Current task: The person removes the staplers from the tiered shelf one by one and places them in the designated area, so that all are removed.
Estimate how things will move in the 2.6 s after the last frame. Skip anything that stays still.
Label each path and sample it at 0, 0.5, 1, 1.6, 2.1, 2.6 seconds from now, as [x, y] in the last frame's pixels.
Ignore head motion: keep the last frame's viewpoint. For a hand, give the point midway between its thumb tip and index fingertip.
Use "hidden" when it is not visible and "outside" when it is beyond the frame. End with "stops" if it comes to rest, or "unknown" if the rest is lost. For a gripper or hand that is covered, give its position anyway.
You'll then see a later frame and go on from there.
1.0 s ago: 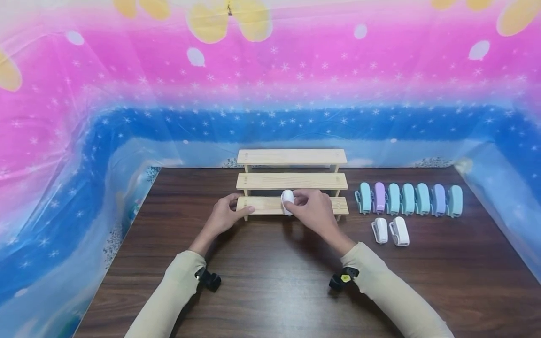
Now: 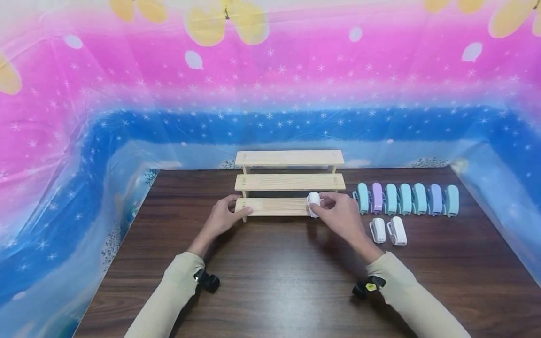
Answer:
small white stapler: [313, 205] [329, 204] [348, 205] [376, 206] [400, 208] [415, 218]
right hand: [307, 199] [323, 198] [341, 199] [369, 200] [391, 201] [407, 209]

